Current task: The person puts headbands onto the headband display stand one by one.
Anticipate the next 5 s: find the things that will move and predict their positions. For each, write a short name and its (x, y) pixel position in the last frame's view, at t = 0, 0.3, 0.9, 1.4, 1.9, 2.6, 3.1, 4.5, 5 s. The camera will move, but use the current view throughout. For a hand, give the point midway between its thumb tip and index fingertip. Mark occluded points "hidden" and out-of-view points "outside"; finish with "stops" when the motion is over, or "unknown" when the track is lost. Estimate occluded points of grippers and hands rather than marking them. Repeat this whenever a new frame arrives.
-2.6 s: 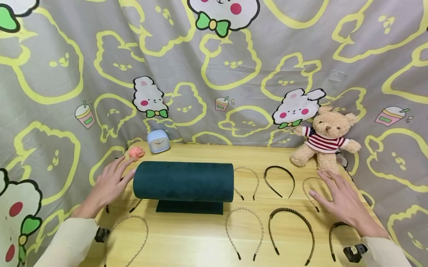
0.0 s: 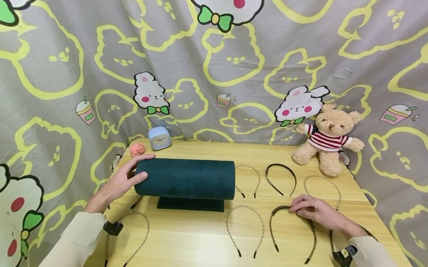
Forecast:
brown toothed headband: (293, 229) (293, 229) (295, 225) (300, 221) (303, 212) (295, 187) (281, 177) (237, 177) (229, 178)
right hand: (296, 214) (298, 213) (305, 209) (313, 205) (317, 198) (310, 182) (296, 171) (240, 164) (232, 167)

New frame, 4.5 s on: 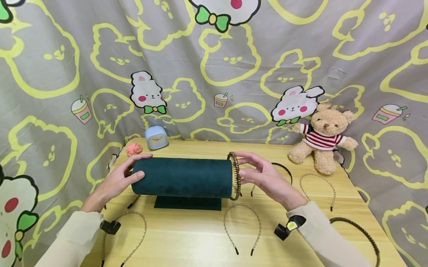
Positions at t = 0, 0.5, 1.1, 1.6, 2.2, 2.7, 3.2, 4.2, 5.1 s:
brown toothed headband: (235, 176) (227, 177) (226, 178) (220, 179) (208, 179) (199, 179) (194, 179) (182, 179) (182, 179)
right hand: (237, 163) (229, 166) (228, 171) (221, 171) (207, 171) (199, 171) (193, 171) (180, 169) (219, 159)

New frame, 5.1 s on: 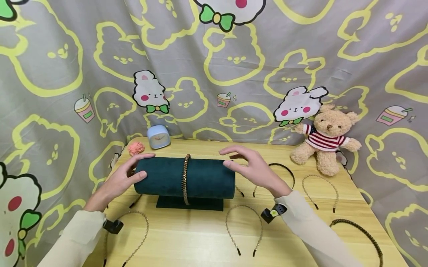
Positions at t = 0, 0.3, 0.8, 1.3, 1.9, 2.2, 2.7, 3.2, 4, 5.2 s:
thin wavy pearl headband: (244, 228) (244, 228) (244, 228) (244, 228) (244, 228) (246, 227) (247, 229) (248, 231) (254, 231) (265, 194)
right hand: (222, 159) (240, 166) (254, 183) (252, 197) (248, 205) (248, 208) (245, 208) (245, 208) (253, 208) (267, 187)

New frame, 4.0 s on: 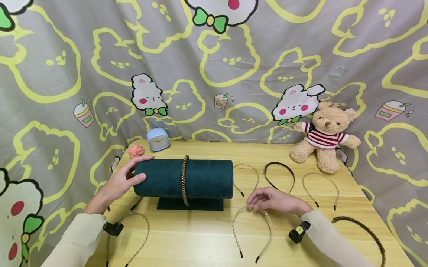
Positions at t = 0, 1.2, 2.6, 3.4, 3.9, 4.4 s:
thin wavy pearl headband: (252, 231) (260, 193) (235, 178) (230, 180) (229, 179) (220, 180)
right hand: (253, 207) (265, 186) (234, 167) (230, 169) (229, 173) (220, 172)

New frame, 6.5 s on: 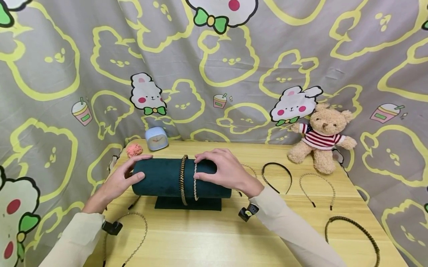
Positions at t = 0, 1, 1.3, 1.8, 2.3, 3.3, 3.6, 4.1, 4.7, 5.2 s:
right hand: (194, 171) (228, 150) (238, 151) (244, 156) (248, 160) (244, 166) (243, 166) (248, 163) (255, 161) (254, 164)

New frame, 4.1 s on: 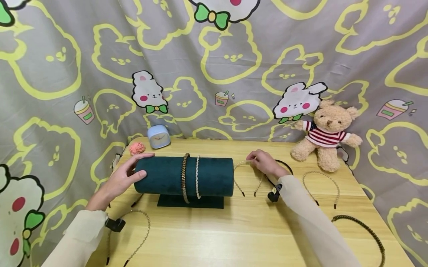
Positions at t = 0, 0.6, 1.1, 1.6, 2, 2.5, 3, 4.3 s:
thin wavy pearl headband: (248, 178) (252, 175) (251, 175) (252, 169) (246, 166) (239, 169) (237, 174) (227, 181)
right hand: (250, 161) (257, 159) (256, 162) (254, 161) (250, 159) (241, 163) (237, 165) (230, 170)

